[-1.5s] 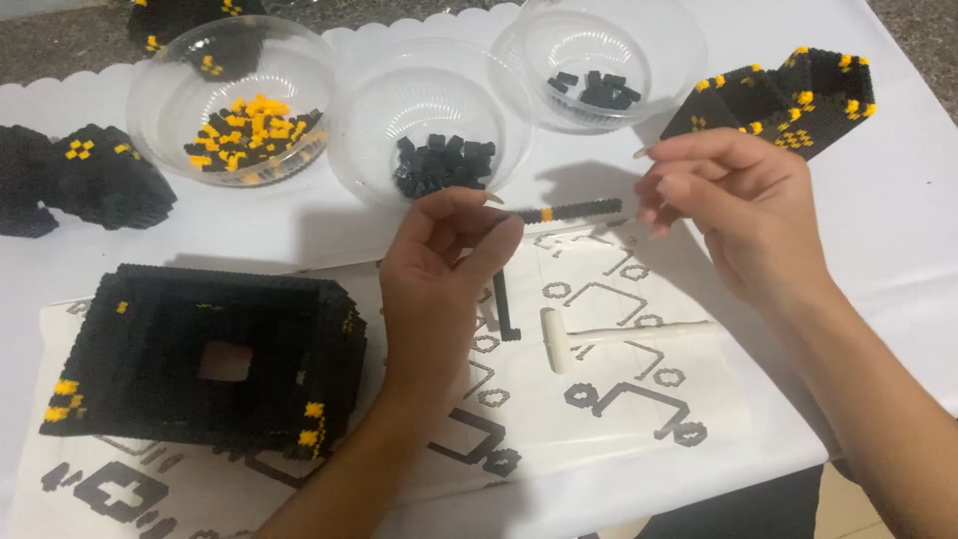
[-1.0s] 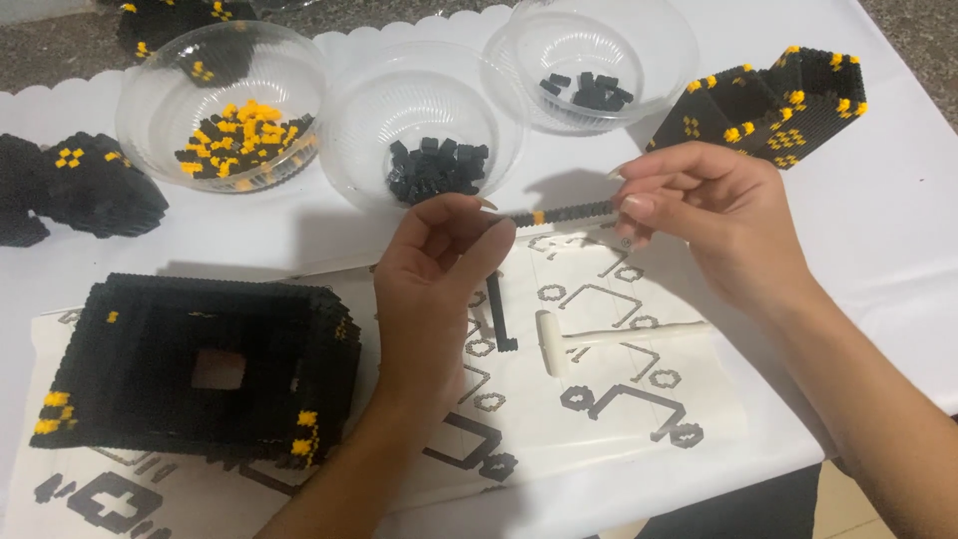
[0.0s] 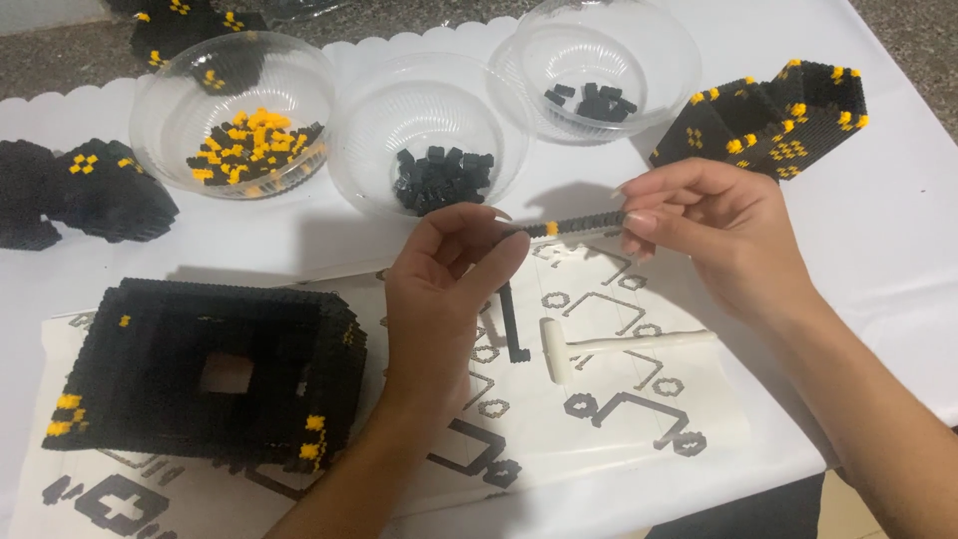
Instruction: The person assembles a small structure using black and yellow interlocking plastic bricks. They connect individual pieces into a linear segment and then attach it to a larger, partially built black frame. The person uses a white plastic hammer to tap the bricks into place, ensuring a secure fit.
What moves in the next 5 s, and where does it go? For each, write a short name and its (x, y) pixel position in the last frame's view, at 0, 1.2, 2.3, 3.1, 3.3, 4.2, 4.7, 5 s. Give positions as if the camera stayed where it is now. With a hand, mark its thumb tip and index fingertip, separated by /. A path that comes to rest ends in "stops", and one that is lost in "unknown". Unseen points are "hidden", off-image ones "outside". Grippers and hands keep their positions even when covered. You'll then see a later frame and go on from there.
L-shaped black brick strip with a yellow band: (548, 229) (407, 233) (434, 227) (524, 237) (509, 248) (494, 268) stops
left hand: (520, 248)/(493, 222) (382, 260)/(397, 220) (404, 254)/(433, 217) (515, 238)/(514, 222) (535, 250)/(522, 223) (546, 260)/(535, 239) stops
right hand: (632, 222)/(627, 199) (429, 73)/(430, 67) (256, 84)/(248, 99) (593, 231)/(581, 218) (598, 231)/(583, 214) (592, 248)/(574, 222) stops

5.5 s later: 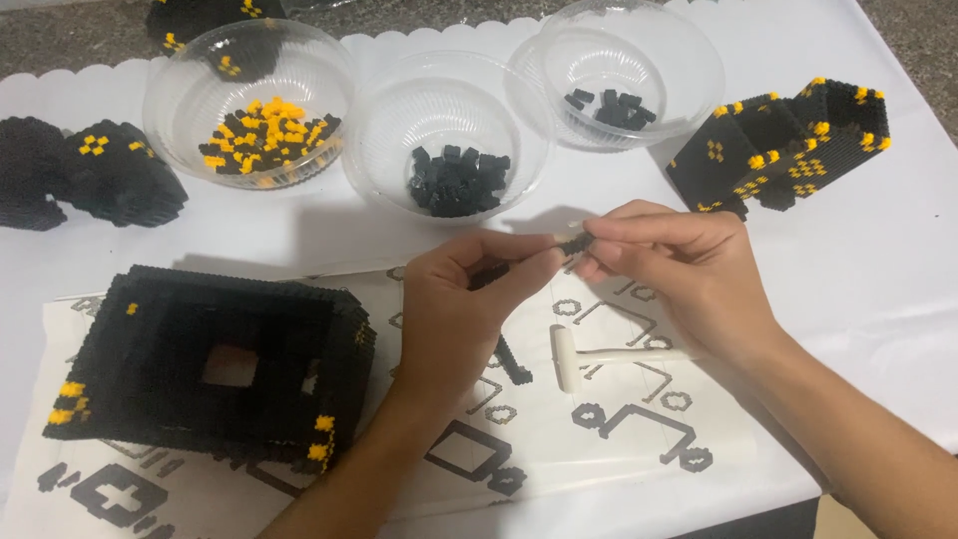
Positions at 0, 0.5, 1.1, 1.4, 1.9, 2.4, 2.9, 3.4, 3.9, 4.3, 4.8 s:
L-shaped black brick strip with a yellow band: (503, 271) (507, 276) (509, 279) (517, 283) (537, 295) (529, 300) stops
white plastic hammer: (615, 356) (615, 356) (615, 356) (615, 356) (649, 350) (655, 294) (681, 255) (654, 293) (648, 280) (643, 287) (646, 289)
left hand: (555, 257)/(549, 246) (561, 261)/(555, 248) (564, 263)/(561, 251) (553, 274)/(558, 275) (551, 294)/(565, 278) (547, 297)/(565, 290) (546, 298)/(563, 288) (549, 294)/(568, 286) (547, 294)/(566, 284) stops
right hand: (603, 256)/(589, 230) (590, 263)/(594, 235) (589, 257)/(590, 239) (665, 383)/(645, 306) (722, 382)/(705, 345) (739, 320)/(708, 324) (753, 284)/(726, 289) (727, 313)/(689, 307) (718, 312)/(679, 278) (719, 315)/(678, 275) (722, 323)/(685, 281)

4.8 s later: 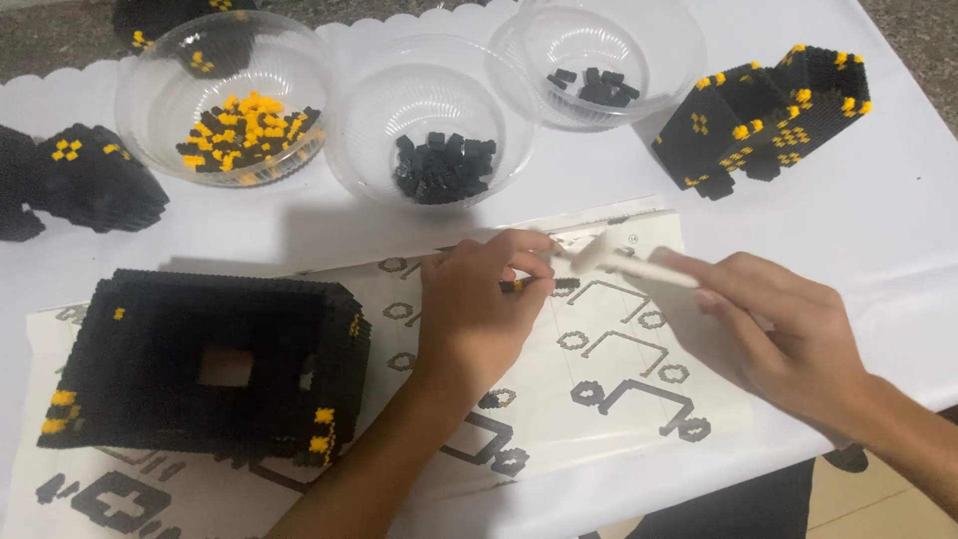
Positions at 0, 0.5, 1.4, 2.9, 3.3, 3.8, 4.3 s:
L-shaped black brick strip with a yellow band: (519, 284) (518, 286) (517, 285) (518, 285) (520, 285) (522, 256) (556, 210)
white plastic hammer: (635, 266) (630, 275) (623, 284) (627, 290) (638, 320) (629, 327) (641, 327)
left hand: (536, 278)/(552, 260) (537, 282)/(555, 263) (539, 283)/(553, 265) (541, 281)/(552, 262) (539, 281)/(553, 272) (542, 257)/(556, 232) (553, 250)/(534, 186)
right hand: (709, 294)/(671, 255) (696, 310)/(665, 268) (692, 321)/(663, 273) (686, 326)/(659, 275) (704, 335)/(679, 303) (661, 353)/(651, 324) (621, 209)/(608, 229)

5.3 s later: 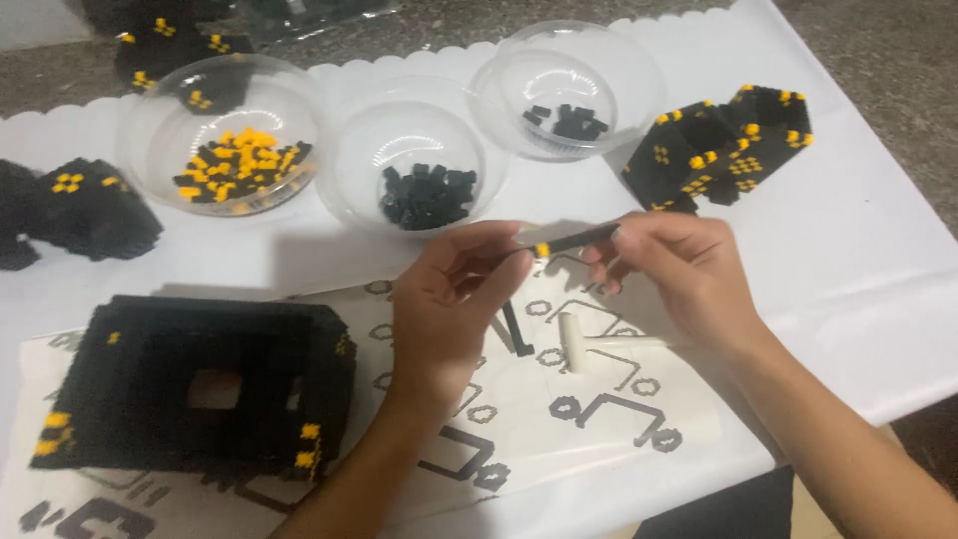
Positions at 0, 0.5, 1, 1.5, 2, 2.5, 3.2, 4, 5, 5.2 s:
L-shaped black brick strip with a yellow band: (540, 250) (524, 247) (532, 247) (536, 246) (501, 250) (503, 244) (494, 275) (537, 262) (501, 281) (507, 283)
small black brick: hidden hidden hidden hidden hidden hidden (592, 135) (584, 225) (568, 258) (568, 262)
left hand: (523, 262)/(513, 229) (506, 252)/(494, 231) (515, 255)/(497, 231) (516, 256)/(498, 233) (482, 258)/(481, 242) (493, 255)/(486, 242) (470, 275)/(510, 264) (529, 268)/(530, 264) (537, 275)/(537, 256) (537, 280)/(535, 255)
right hand: (618, 235)/(601, 261) (673, 191)/(650, 197) (617, 249)/(615, 220) (621, 236)/(618, 199) (245, 94)/(253, 90) (271, 109)/(269, 138) (600, 158)/(606, 122) (596, 230)/(586, 222) (583, 263)/(561, 233) (579, 267)/(557, 236)

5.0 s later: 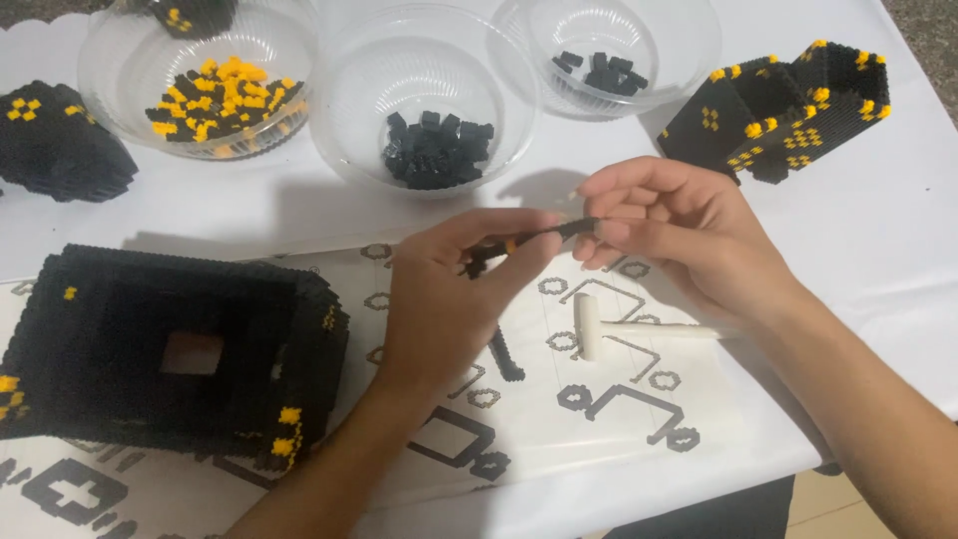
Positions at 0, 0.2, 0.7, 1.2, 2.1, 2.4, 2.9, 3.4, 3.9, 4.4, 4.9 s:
L-shaped black brick strip with a yellow band: (510, 246) (518, 249) (500, 268) (501, 265) (499, 268) (500, 269) (501, 267) (503, 265) (531, 276) (517, 282) (510, 285)
white plastic hammer: (636, 329) (636, 329) (636, 329) (636, 329) (636, 329) (636, 329) (636, 329) (636, 329) (648, 325) (651, 266) (641, 263)
small black brick: (590, 225) (589, 229) (581, 239) (586, 240) (594, 246) (596, 248) (596, 245) hidden hidden hidden hidden
left hand: (553, 242)/(556, 219) (554, 247)/(553, 218) (565, 256)/(560, 239) (571, 258)/(546, 237) (570, 266)/(549, 237) (573, 266)/(556, 237) (580, 262)/(552, 235) (548, 259)/(558, 230) (543, 280)/(560, 265) (542, 288)/(557, 259) (539, 289)/(559, 252)
right hand: (606, 231)/(584, 195) (602, 236)/(579, 198) (602, 242)/(587, 199) (605, 242)/(594, 199) (606, 250)/(598, 200) (605, 250)/(596, 200) (612, 249)/(590, 192) (654, 190)/(641, 170) (733, 360)/(699, 315) (741, 294)/(695, 291) (706, 282)/(679, 281)

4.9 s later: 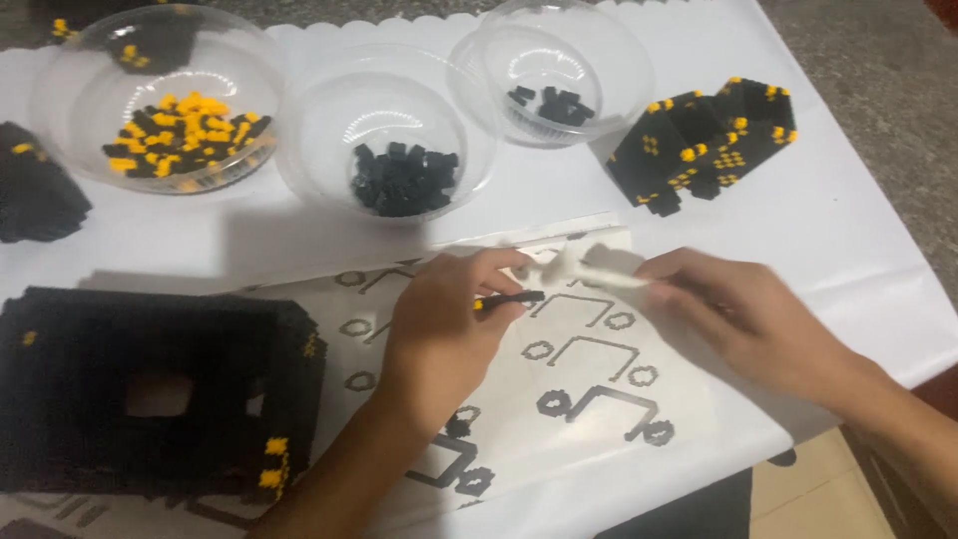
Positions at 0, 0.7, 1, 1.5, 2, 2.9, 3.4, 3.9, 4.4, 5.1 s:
white plastic hammer: (602, 277) (630, 258) (650, 252) (653, 250) (636, 260) (634, 261) (596, 293) (614, 268) (589, 294) (588, 295)
right hand: (660, 291)/(637, 292) (680, 287)/(661, 277) (690, 292)/(676, 280) (695, 287)/(669, 277) (680, 290)/(663, 288) (680, 296)/(660, 293) (647, 313)/(617, 296) (662, 300)/(637, 286) (636, 328)/(610, 282) (651, 317)/(621, 282)

